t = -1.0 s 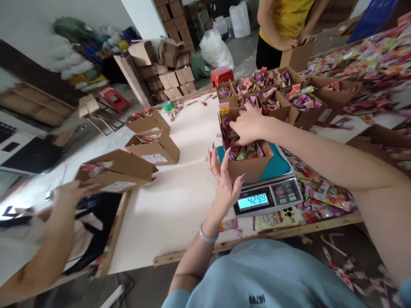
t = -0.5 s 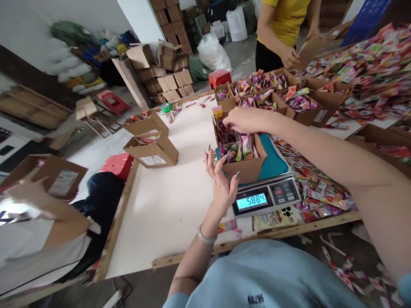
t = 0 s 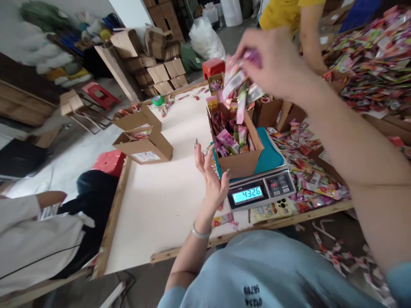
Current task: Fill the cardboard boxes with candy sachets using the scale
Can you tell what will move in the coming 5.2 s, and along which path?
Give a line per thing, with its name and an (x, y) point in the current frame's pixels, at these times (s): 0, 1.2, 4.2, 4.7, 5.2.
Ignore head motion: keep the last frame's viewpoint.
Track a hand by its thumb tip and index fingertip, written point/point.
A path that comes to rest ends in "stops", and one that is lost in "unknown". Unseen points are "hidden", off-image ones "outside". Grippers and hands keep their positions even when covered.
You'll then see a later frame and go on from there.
open cardboard box of candy sachets: hidden (344, 160) (366, 158) (345, 133) (253, 131)
left hand: (228, 171)/(212, 151) (218, 171)/(204, 155) (287, 124)/(282, 113) (282, 121)/(282, 119) (207, 152)/(209, 146)
right hand: (241, 65)/(235, 72) (295, 98)/(312, 75) (389, 174)/(388, 176) (378, 158)/(376, 151) (288, 134)/(303, 103)

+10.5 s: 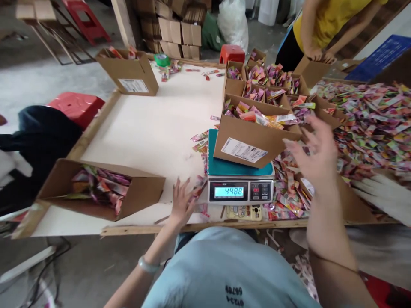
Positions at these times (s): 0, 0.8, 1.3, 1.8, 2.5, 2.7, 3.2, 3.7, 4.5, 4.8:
small bunch of pink candy sachets: hidden hidden (287, 189) (345, 134) (306, 57) (304, 57) hidden hidden hidden hidden
left hand: (194, 194)/(197, 186) (203, 143)/(197, 124) (194, 153)/(187, 140) (187, 157)/(180, 145) (181, 164)/(177, 154) (182, 163)/(179, 153) (182, 163)/(177, 154) (185, 159)/(180, 150) (179, 159)/(175, 154) (185, 157)/(180, 150)
right hand: (284, 142)/(302, 117) (314, 118)/(318, 111) (279, 197)/(288, 189) (338, 146)/(340, 137) (304, 56)/(295, 79) (297, 60)/(292, 82) (292, 87)/(311, 44) (281, 199)/(276, 186) (280, 196)/(275, 187) (287, 198)/(281, 186)

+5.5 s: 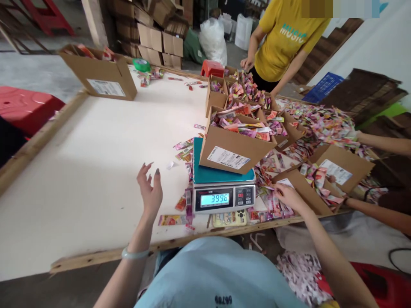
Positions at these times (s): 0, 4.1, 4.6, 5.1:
bunch of pink and orange candy sachets: hidden hidden (266, 176) (292, 101)
left hand: (158, 171)/(152, 164) (183, 134)/(190, 124) (188, 138)/(190, 124) (191, 136)/(190, 119)
right hand: (274, 193)/(273, 195) (254, 174)/(263, 168) (267, 176)/(266, 170) (285, 119)/(285, 113)

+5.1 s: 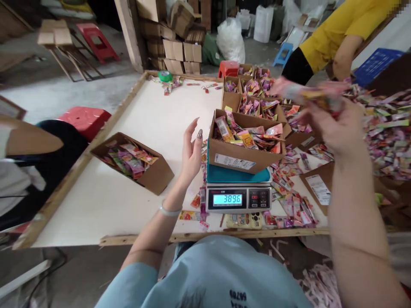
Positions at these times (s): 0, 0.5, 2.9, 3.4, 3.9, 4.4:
open cardboard box of candy sachets: (246, 143) (246, 143) (246, 143) (246, 143) (246, 143) (154, 139)
open cardboard box of candy sachets: (324, 188) (324, 188) (356, 196) (272, 153) (246, 146) (246, 146)
bunch of pink and orange candy sachets: (310, 92) (246, 127) hidden hidden hidden hidden
left hand: (200, 138)/(199, 122) (191, 143)/(192, 130) (327, 164)/(319, 160) (236, 140)/(239, 144) (203, 161)/(202, 152) (194, 153)/(184, 140)
right hand: (301, 114)/(300, 107) (269, 173)/(277, 165) (368, 222)/(365, 215) (288, 168)/(290, 159) (280, 163)/(289, 155) (274, 177)/(282, 169)

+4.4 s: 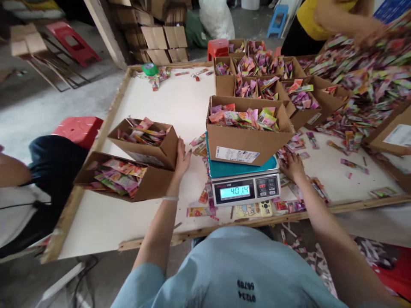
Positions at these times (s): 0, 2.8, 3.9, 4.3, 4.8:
open cardboard box of candy sachets: (246, 88) (236, 92) (261, 126) stops
right hand: (279, 162)/(287, 152) (234, 80)/(246, 88) (282, 161)/(287, 155) (282, 154)/(286, 152) (234, 117)/(235, 99)

